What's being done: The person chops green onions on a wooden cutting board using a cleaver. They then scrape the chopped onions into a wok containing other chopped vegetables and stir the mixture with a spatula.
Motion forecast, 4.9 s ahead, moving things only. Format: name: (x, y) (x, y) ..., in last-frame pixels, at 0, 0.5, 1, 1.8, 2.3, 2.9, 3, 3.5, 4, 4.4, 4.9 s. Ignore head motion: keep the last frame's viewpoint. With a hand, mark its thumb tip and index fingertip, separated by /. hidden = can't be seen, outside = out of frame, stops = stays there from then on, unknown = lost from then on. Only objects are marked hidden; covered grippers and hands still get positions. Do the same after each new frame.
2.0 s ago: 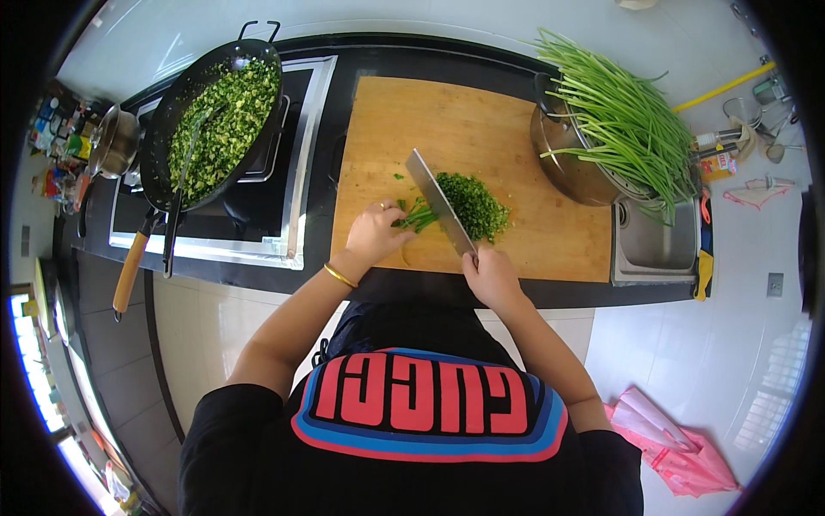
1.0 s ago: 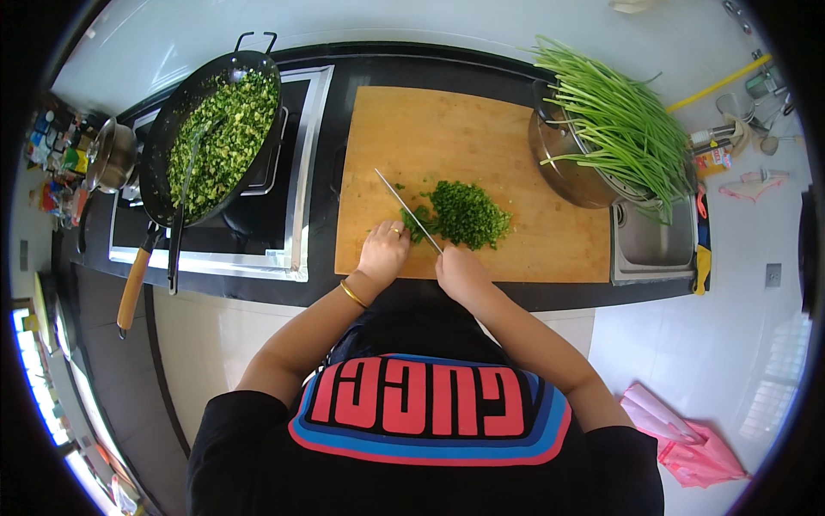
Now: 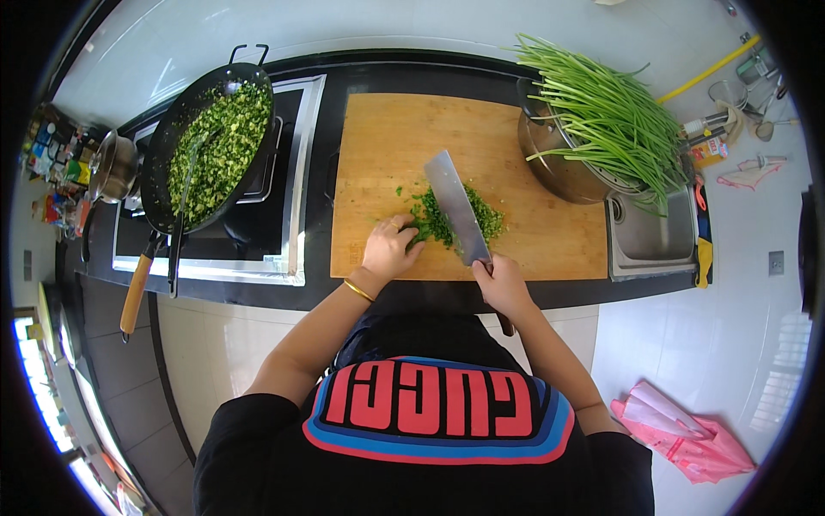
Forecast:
steel cleaver: (460, 217) (458, 220) (451, 232) (430, 215) (440, 236) (437, 234) (431, 229) (441, 235) (437, 211) (439, 237) (434, 234)
left hand: (419, 241)/(415, 232) (421, 240)/(417, 231) (416, 241)/(415, 239) (415, 241)/(418, 236) (415, 250)/(418, 238) (414, 253)/(417, 240) stops
right hand: (474, 264)/(481, 270) (475, 267)/(483, 274) (473, 274)/(481, 282) (452, 254)/(458, 260) (461, 274)/(471, 280) (464, 272)/(473, 278) (456, 265)/(465, 271) (471, 271)/(480, 277) (457, 251)/(463, 257) (469, 274)/(479, 278) (464, 267)/(473, 272)

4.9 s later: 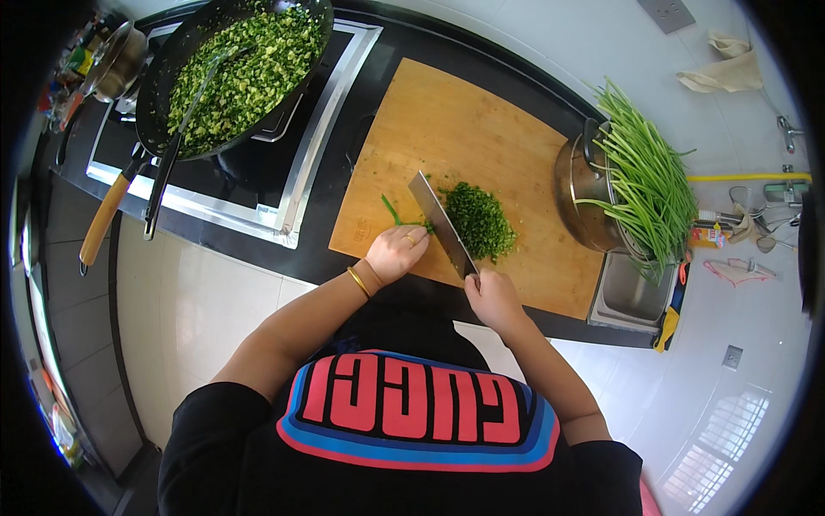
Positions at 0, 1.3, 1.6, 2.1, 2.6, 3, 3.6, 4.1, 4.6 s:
steel cleaver: (447, 232) (446, 209) (456, 221) (441, 237) (455, 231) (458, 234) (463, 236) (431, 244) (422, 232)
small bunch of green onion stalks: (428, 228) (423, 227) (419, 230) (407, 230) (409, 225) (410, 219) (420, 220) (400, 223) (399, 221)
left hand: (419, 248)/(426, 238) (409, 241)/(418, 234) (411, 234)/(417, 219) (385, 227)/(387, 217) (383, 216)/(381, 214) (387, 203)/(386, 201) (408, 212)/(404, 209) (387, 220)/(388, 213) (386, 216)/(385, 212)
right hand: (468, 276)/(474, 282) (454, 252)/(458, 257) (468, 267)/(471, 272) (458, 285)/(463, 291) (468, 282)/(474, 290) (470, 284)/(477, 293) (474, 288)/(481, 296) (446, 290)/(451, 297) (436, 277)/(442, 286)

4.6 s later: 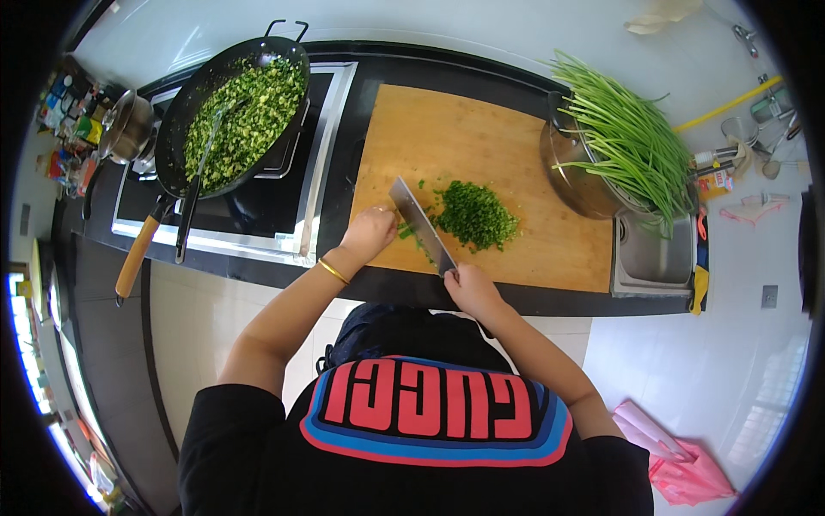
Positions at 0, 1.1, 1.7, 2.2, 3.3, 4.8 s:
steel cleaver: (427, 235) (467, 222) (468, 223) (463, 225) (453, 231) (454, 230)
small bunch of green onion stalks: (405, 230) (425, 225) (429, 225) (403, 231) (424, 233) (428, 222)
left hand: (392, 227)/(391, 223) (415, 224)/(419, 223) (419, 228)/(422, 225) (386, 235)/(401, 226) (424, 244)/(425, 238) (425, 239)/(427, 235)
right hand: (447, 273)/(455, 282) (480, 270)/(485, 279) (481, 270)/(485, 277) (478, 270)/(483, 278) (469, 275)/(477, 288) (478, 269)/(485, 276)

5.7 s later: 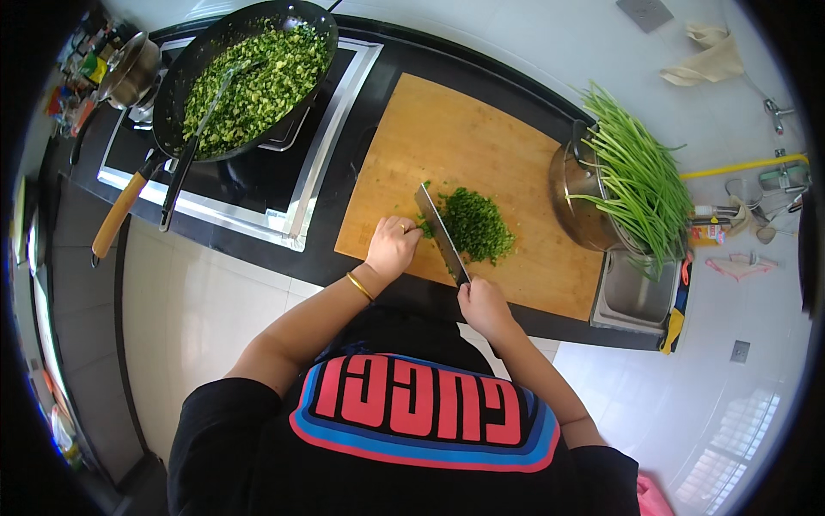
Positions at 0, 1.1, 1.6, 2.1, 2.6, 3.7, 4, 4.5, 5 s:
steel cleaver: (445, 241) (440, 238) (440, 230) (440, 221) (427, 224) (437, 241) (426, 227) (433, 240) (431, 240)
left hand: (416, 236)/(420, 233) (411, 236)/(413, 232) (405, 235)/(406, 235) stops
right hand: (461, 283)/(467, 293) (457, 281)/(465, 288) (456, 275)/(463, 281) (452, 267)/(457, 275) (444, 270)/(450, 279) (457, 286)/(463, 294) (446, 274)/(452, 282) (452, 283)/(459, 291) (453, 282)/(459, 288)

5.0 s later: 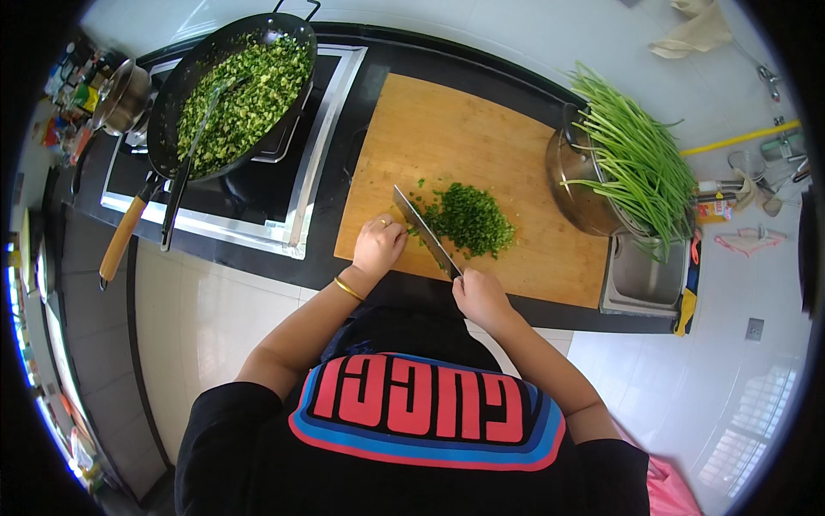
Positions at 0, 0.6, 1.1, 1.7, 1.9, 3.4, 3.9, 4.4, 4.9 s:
steel cleaver: (431, 239) (453, 223) (426, 223) (414, 215) (437, 209) (462, 232) (449, 236) (444, 234) (424, 235)
small bunch of green onion stalks: (412, 231) (414, 223) (414, 224) (416, 227) (415, 219) (421, 214) (402, 218) stops
left hand: (404, 233)/(401, 233) (405, 222)/(404, 220) (407, 226)/(405, 226) (406, 227)/(405, 225) (398, 225)/(401, 220) (409, 212)/(410, 207) (387, 215)/(389, 211) (396, 227)/(394, 222) (395, 227)/(392, 228)
right hand: (455, 279)/(462, 285) (465, 272)/(471, 279) (447, 267)/(453, 275) (439, 258)/(447, 265) (449, 251)/(452, 255) (475, 281)/(483, 291) (466, 282)/(474, 291) (462, 281)/(470, 289) (444, 280)/(451, 288)

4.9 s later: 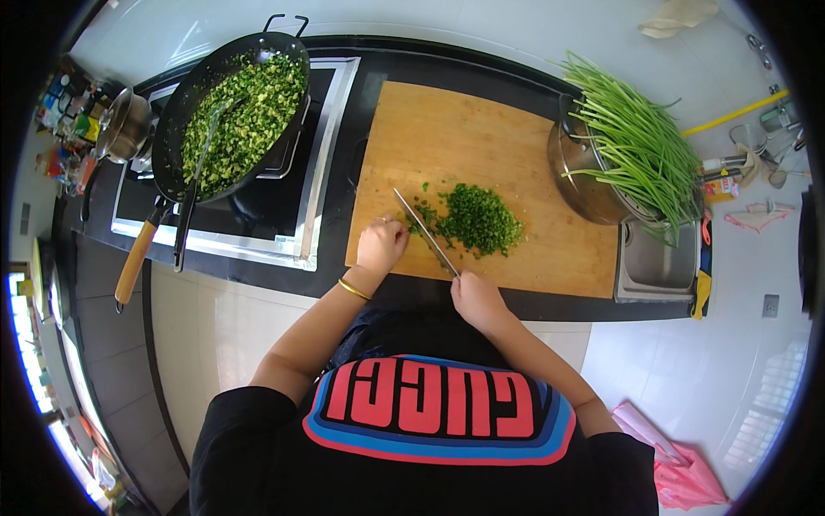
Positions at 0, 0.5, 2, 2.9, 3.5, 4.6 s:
steel cleaver: (432, 239) (433, 241) (480, 223) (430, 235) (520, 211) (544, 231)
small bunch of green onion stalks: (411, 227) (412, 229) (439, 217) (415, 220) hidden hidden
left hand: (403, 233)/(400, 234) (404, 236)/(400, 236) (432, 221)/(433, 217) (408, 228)/(405, 228) (410, 221)/(408, 215) (426, 222)/(412, 188)
right hand: (455, 281)/(463, 289) (458, 280)/(465, 286) (490, 274)/(496, 282) (452, 276)/(460, 285) (535, 252)/(542, 256) (561, 270)/(562, 269)

